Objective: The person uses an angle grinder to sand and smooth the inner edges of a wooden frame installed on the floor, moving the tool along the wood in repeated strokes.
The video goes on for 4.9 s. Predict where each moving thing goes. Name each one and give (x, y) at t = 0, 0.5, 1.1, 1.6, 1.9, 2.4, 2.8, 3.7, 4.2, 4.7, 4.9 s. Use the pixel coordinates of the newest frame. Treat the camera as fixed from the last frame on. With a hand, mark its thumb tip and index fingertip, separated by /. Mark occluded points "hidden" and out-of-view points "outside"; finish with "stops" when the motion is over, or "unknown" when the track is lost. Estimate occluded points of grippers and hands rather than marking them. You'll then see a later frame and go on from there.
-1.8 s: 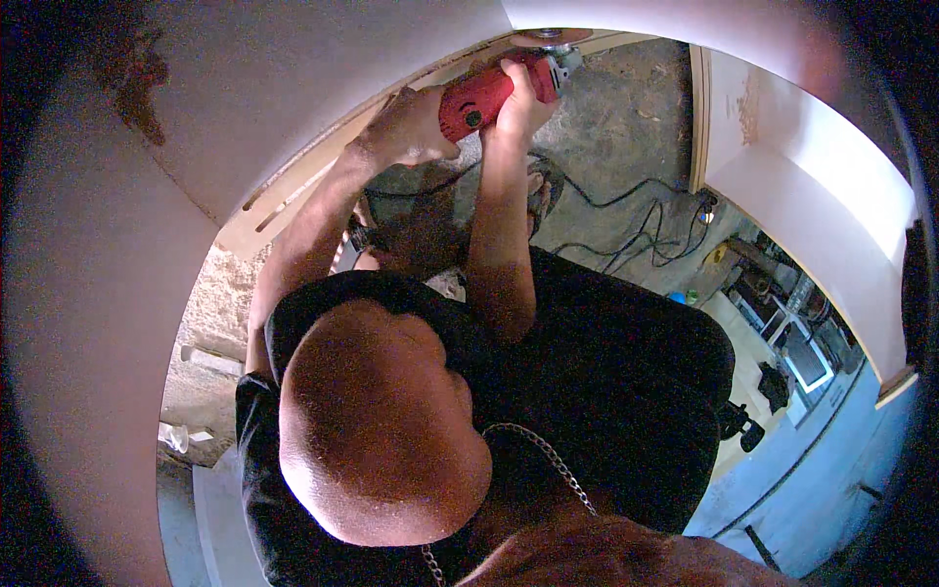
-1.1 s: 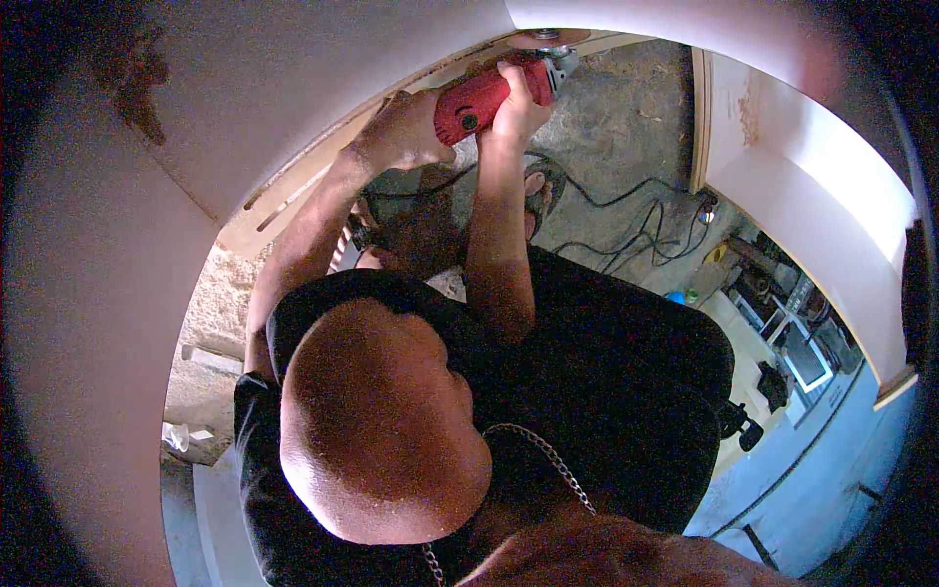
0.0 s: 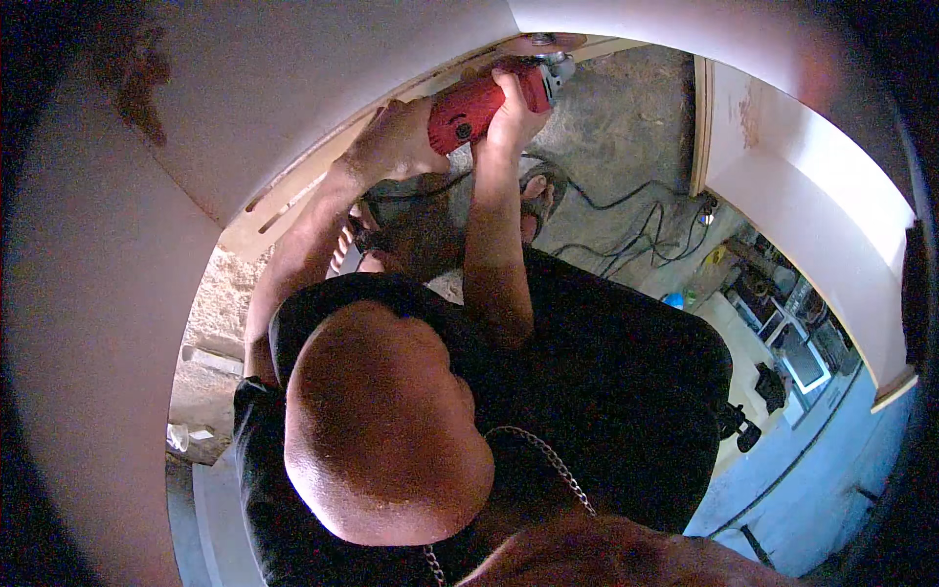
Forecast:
red angle grinder: (499, 100) (497, 103) (489, 103) (487, 104) (485, 109) (487, 129) (519, 126) (517, 123) (534, 136) (517, 128) (513, 117)
left hand: (441, 162)/(435, 123) (442, 169)/(438, 119) (433, 172)/(425, 130) (437, 176)/(427, 126) (444, 181)/(431, 130) (448, 183)/(433, 133) (475, 189)/(459, 137) (455, 179)/(454, 121) (472, 183)/(471, 126) (459, 180)/(457, 124) (465, 169)/(456, 114)
right hand: (500, 70)/(534, 71) (496, 74)/(527, 69) (489, 75)/(523, 73) (489, 78)/(523, 77) (488, 79)/(522, 78) (488, 102)/(530, 107) (527, 110)/(562, 125) (528, 103)/(550, 130) (542, 114)/(554, 117) (534, 104)/(543, 97) (528, 94)/(542, 92)

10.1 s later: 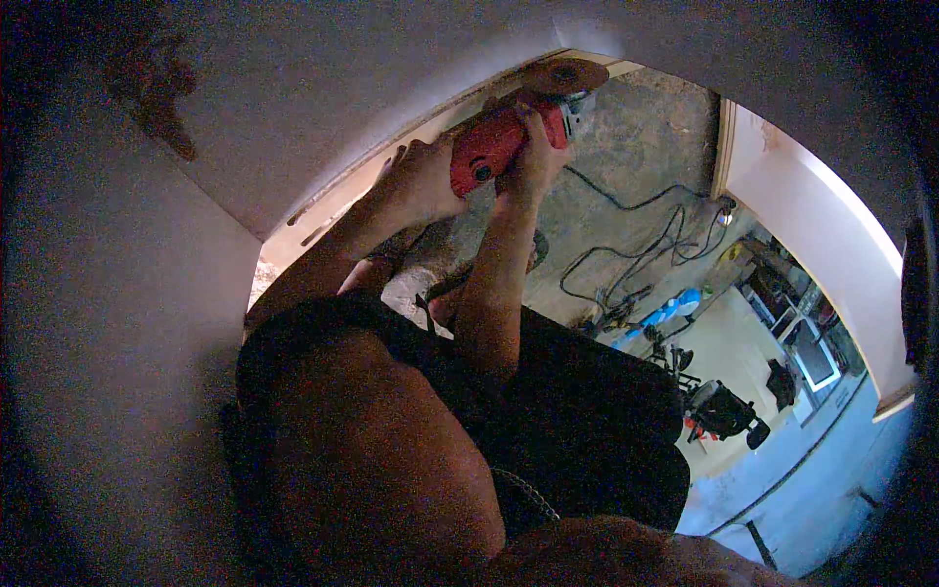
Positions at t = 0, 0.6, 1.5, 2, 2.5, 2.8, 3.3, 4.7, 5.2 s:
red angle grinder: (516, 132) (517, 133) (518, 130) (519, 130) (523, 129) (518, 128) (521, 126) (530, 122) (534, 118)
left hand: (464, 201)/(465, 137) (463, 201)/(457, 143) (463, 194)/(454, 142) (467, 192)/(461, 141) (465, 194)/(462, 143) (466, 195)/(464, 138) (465, 191)/(465, 138) (470, 190)/(469, 131) (478, 186)/(470, 139)
right hand: (526, 109)/(538, 101) (524, 110)/(538, 100) (529, 108)/(552, 110) (529, 108)/(543, 100) (531, 109)/(540, 100) (529, 108)/(539, 100) (533, 106)/(541, 98) (540, 102)/(547, 93) (544, 98)/(553, 89)

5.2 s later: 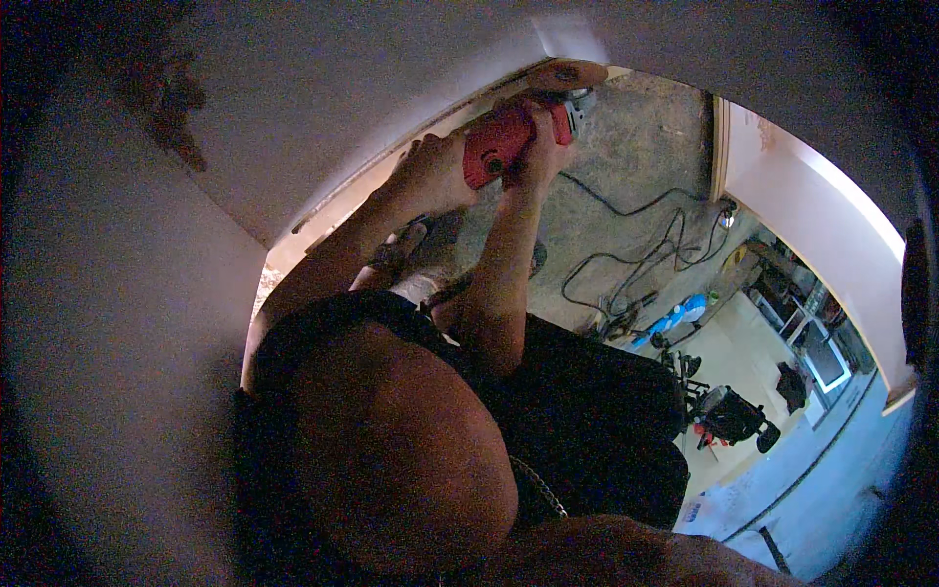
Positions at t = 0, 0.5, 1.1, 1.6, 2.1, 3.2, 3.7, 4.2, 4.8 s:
red angle grinder: (525, 126) (528, 126) (529, 124) (530, 122) (537, 124) (544, 121) (551, 119) stops
left hand: (473, 193)/(465, 149) (478, 192)/(467, 146) (481, 191)/(472, 144) (479, 191)/(470, 145) (482, 188)/(476, 141) (494, 181)/(486, 141) (494, 179)/(494, 132) (496, 175)/(492, 135) (503, 173)/(489, 137)
right hand: (534, 107)/(543, 98) (540, 106)/(548, 97) (539, 106)/(546, 96) (539, 104)/(549, 93) (542, 101)/(550, 89) (551, 97)/(558, 87) (552, 94)/(560, 85) stops

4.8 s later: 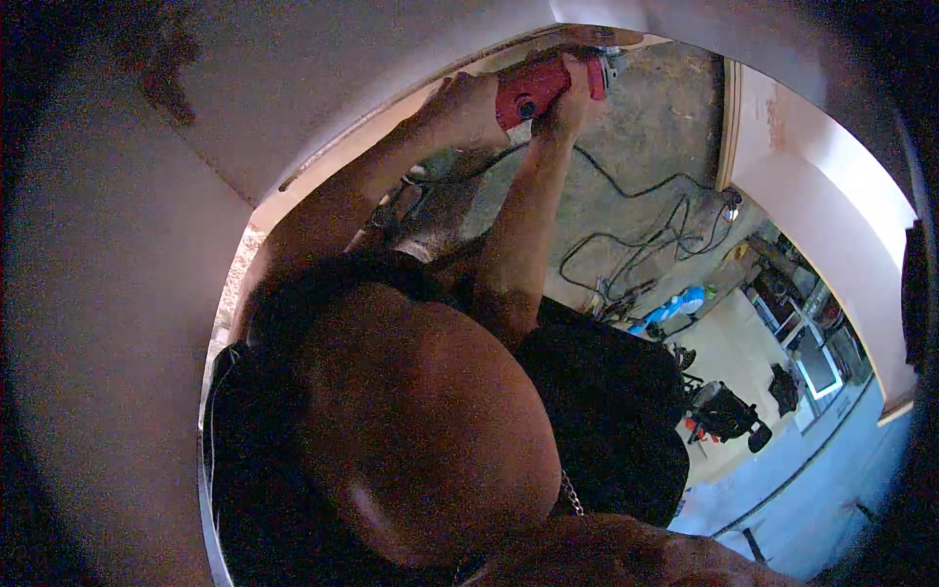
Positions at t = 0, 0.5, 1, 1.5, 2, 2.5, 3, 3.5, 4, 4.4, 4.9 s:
red angle grinder: (560, 81) (569, 84) (564, 80) (565, 80) (558, 79) (552, 86) (546, 109) (621, 210) (726, 197) (771, 170) (735, 153)
left hand: (505, 139)/(493, 103) (501, 137)/(486, 102) (499, 133)/(489, 97) (503, 133)/(494, 101) (496, 137)/(492, 102) (490, 147)/(486, 100) (497, 177)/(473, 126) (546, 198)/(565, 129) (720, 166)/(710, 125) (734, 72)/(707, 57) (738, 116)/(722, 96)
right hand: (567, 59)/(574, 49) (575, 59)/(585, 58) (572, 57)/(580, 50) (572, 55)/(579, 48) (565, 61)/(576, 56) (549, 63)/(560, 57) (564, 97)/(576, 93) (664, 216)/(663, 204) (761, 204)/(760, 198) (800, 175)/(798, 164) (761, 156)/(758, 148)

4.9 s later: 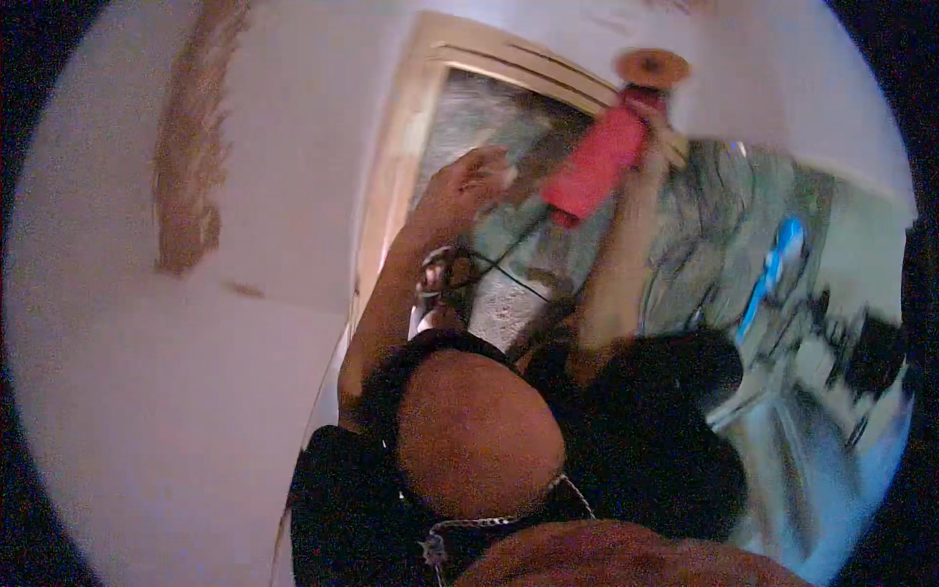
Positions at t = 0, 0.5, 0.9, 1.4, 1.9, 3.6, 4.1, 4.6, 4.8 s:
red angle grinder: (607, 148) (573, 175) (636, 195) (683, 236) (654, 231) (606, 149) (614, 146) stops
left hand: (509, 181)/(498, 153) (519, 223)/(510, 168) (571, 162)/(546, 120) (538, 11)/outside (529, 22)/outside (540, 25)/outside (597, 131)/(588, 132) (580, 144)/(574, 135) (575, 143)/(568, 129)
right hand: (637, 108)/(633, 90) (594, 152)/(610, 170) (674, 181)/(665, 182) (725, 234)/(722, 230) (679, 217)/(673, 220) (639, 152)/(641, 172) (641, 149)/(645, 172) (634, 148)/(641, 180) (632, 143)/(641, 177)

